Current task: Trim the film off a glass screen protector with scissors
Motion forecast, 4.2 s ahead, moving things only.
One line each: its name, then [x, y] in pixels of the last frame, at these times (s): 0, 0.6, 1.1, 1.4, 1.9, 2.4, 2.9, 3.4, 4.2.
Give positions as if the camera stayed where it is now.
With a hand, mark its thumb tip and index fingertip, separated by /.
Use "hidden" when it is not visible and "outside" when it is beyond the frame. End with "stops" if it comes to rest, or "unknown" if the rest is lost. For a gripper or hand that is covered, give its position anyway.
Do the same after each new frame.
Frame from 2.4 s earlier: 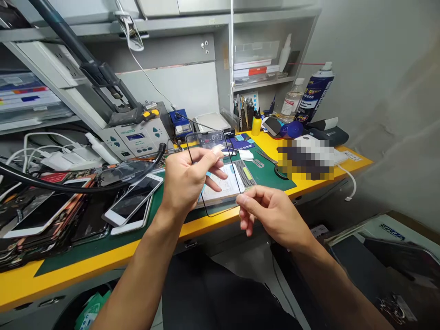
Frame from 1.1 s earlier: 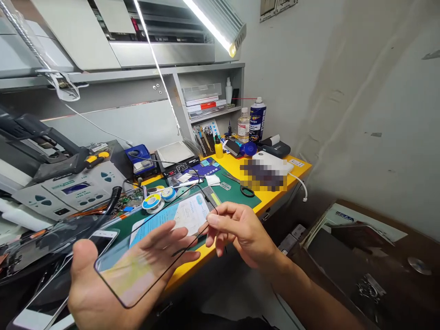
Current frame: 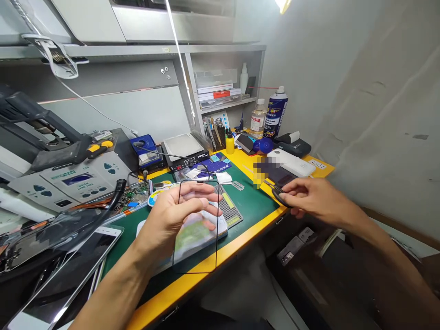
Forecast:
black-edged glass screen protector: [197, 225] [197, 248] [203, 242] [203, 241] [202, 242] [201, 241] [202, 241] [190, 225] [169, 225]
black-handled scissors: [274, 190] [242, 228] [235, 229] [231, 228] [228, 230] [229, 230] [229, 234] [231, 231] [228, 238]
left hand: [214, 199]/[213, 192] [212, 198]/[219, 198] [212, 199]/[216, 198] [213, 199]/[217, 198] [210, 194]/[217, 197] [210, 195]/[218, 198] [211, 193]/[216, 197] [194, 190]/[199, 188] [169, 184]/[178, 184]
right hand: [279, 195]/[281, 197] [232, 261]/[242, 250] [220, 268]/[236, 252] [215, 260]/[234, 256] [217, 247]/[226, 255] [223, 250]/[228, 257] [215, 253]/[227, 257] [220, 254]/[231, 259] [218, 274]/[237, 265]

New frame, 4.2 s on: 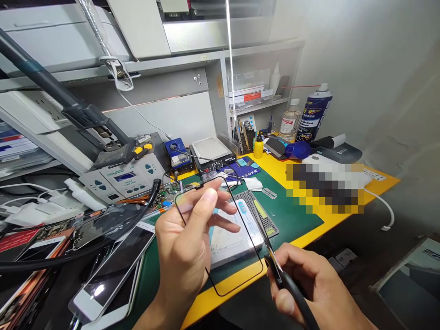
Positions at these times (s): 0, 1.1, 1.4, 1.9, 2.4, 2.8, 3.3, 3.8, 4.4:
black-edged glass screen protector: [219, 234] [239, 237] [242, 247] [223, 245] [220, 249] [225, 236] [173, 224] [220, 187] [212, 185]
black-handled scissors: [271, 254] [348, 251] [345, 271] [345, 254] [351, 244] [356, 234] [297, 222] [292, 265] [274, 252]
left hand: [218, 189]/[224, 190] [250, 269]/[302, 298] [262, 276]/[303, 308] [273, 304]/[287, 296] [257, 285]/[285, 285] [222, 307]/outside [216, 228]/[221, 228] [252, 199]/[254, 194] [236, 189]/[241, 186]
right hand: [265, 297]/[281, 287] [330, 303]/[306, 265] outside/[310, 280] [295, 310]/[308, 269] [295, 280]/[307, 256] [308, 268]/[310, 247] [271, 259]/[269, 246] [293, 322]/[286, 295] [272, 298]/[271, 278]

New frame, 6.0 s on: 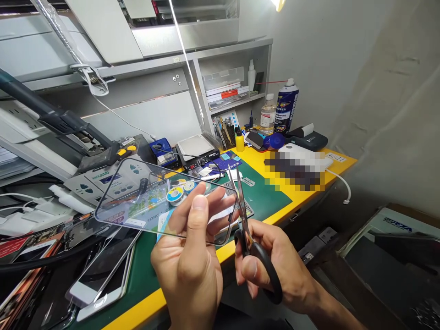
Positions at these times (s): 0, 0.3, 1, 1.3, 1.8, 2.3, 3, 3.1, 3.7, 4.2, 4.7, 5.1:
black-edged glass screen protector: [168, 202] [165, 201] [236, 259] [227, 266] [224, 286] [230, 279] [234, 279] [235, 277] [238, 265] [239, 255] stops
black-handled scissors: [245, 231] [246, 231] [270, 221] [263, 237] [263, 257] [262, 256] [261, 252] [261, 252] [267, 249] [271, 242] [272, 241] [274, 242]
left hand: [200, 196]/[201, 189] [198, 197]/[202, 187] [219, 232]/[234, 224] [220, 217]/[223, 212] [238, 226]/[235, 220] [237, 220]/[237, 217] [240, 220]/[241, 221] [239, 219]/[242, 222] [250, 215]/[250, 216] [253, 213]/[253, 213] [256, 214]/[256, 214] [257, 215]/[259, 215]
right hand: [240, 265]/[243, 256] [239, 263]/[239, 255] [246, 254]/[257, 252] [235, 275]/[247, 266] [263, 312]/[262, 304] [260, 293]/[262, 307] [256, 288]/[268, 308] [255, 296]/[271, 306] [262, 290]/[275, 294] [268, 277]/[283, 288] [277, 269]/[284, 286] [281, 275]/[281, 289]

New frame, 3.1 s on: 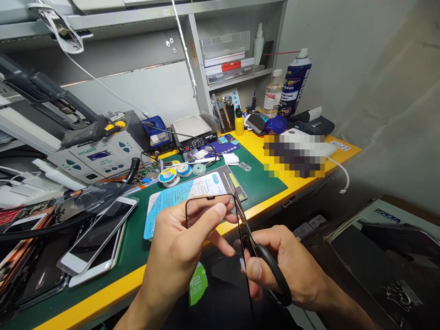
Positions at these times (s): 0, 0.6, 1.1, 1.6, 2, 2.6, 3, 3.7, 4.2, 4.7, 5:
black-edged glass screen protector: [218, 258] [223, 247] [225, 237] [226, 236] [226, 239] [221, 246] [216, 246] [205, 245] [201, 252] stops
black-handled scissors: [250, 236] [256, 233] [261, 226] [263, 225] [264, 226] [265, 233] [266, 235] [264, 238] [263, 239] stops
left hand: [228, 201]/[232, 205] [241, 198]/[241, 199] [244, 196]/[244, 196] [248, 197]/[248, 198] [249, 198]/[251, 198] [246, 204]/[245, 205] [246, 205]/[246, 213] [237, 207]/[240, 214] [234, 212]/[239, 221] [233, 216]/[237, 223] [231, 216]/[235, 223]
right hand: [237, 278]/[254, 285] [246, 271]/[260, 274] [254, 259]/[269, 269] [263, 252]/[269, 267] [268, 258]/[266, 270] [266, 266]/[278, 282] [265, 268]/[278, 287] [265, 270]/[281, 283] [267, 270]/[278, 284] [264, 276]/[279, 287] [261, 275]/[280, 286]

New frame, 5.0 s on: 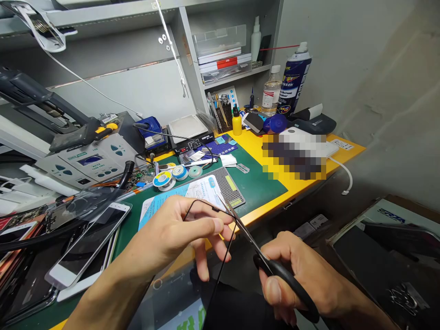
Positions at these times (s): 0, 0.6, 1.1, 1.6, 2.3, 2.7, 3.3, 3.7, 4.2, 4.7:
black-edged glass screen protector: [189, 270] [181, 267] [178, 267] [180, 266] [179, 273] [176, 277] [173, 278] [170, 280] [168, 283] [167, 286]
black-handled scissors: [258, 251] [258, 252] [259, 251] [259, 253] [262, 258] [262, 260] [261, 263] [260, 265] stops
left hand: [226, 227]/[231, 233] [222, 229]/[226, 238] [222, 228]/[228, 238] [225, 232]/[226, 245] [225, 234]/[225, 245] [224, 238]/[224, 249] [224, 238]/[220, 255] [223, 238]/[220, 254] [224, 243]/[220, 256] [223, 245]/[220, 258]
right hand: [258, 293]/[280, 302] [258, 295]/[280, 305] [260, 293]/[281, 301] [262, 295]/[281, 302] [267, 298]/[288, 306] [267, 302]/[289, 309] [265, 306]/[291, 311] [263, 307]/[289, 314] [261, 310]/[287, 313] outside/[288, 314]

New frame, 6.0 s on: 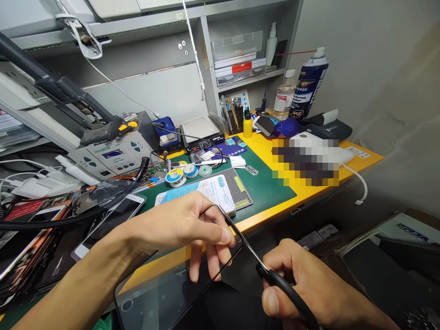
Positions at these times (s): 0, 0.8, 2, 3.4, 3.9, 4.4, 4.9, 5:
black-edged glass screen protector: [179, 275] [184, 271] [189, 276] [186, 279] [187, 280] stops
left hand: [234, 243]/[233, 254] [238, 240]/[238, 254] [244, 244]/[241, 261] [240, 249]/[236, 263] [243, 253]/[237, 266] [244, 254]/[237, 270] [245, 259]/[236, 271] [245, 257]/[236, 269]
right hand: [258, 320]/[289, 310] [256, 305]/[287, 310] [262, 309]/[288, 310] [257, 311]/[284, 311] [258, 310]/[285, 312] [258, 310]/[281, 312] [257, 313]/[281, 312] [256, 309]/[280, 312]

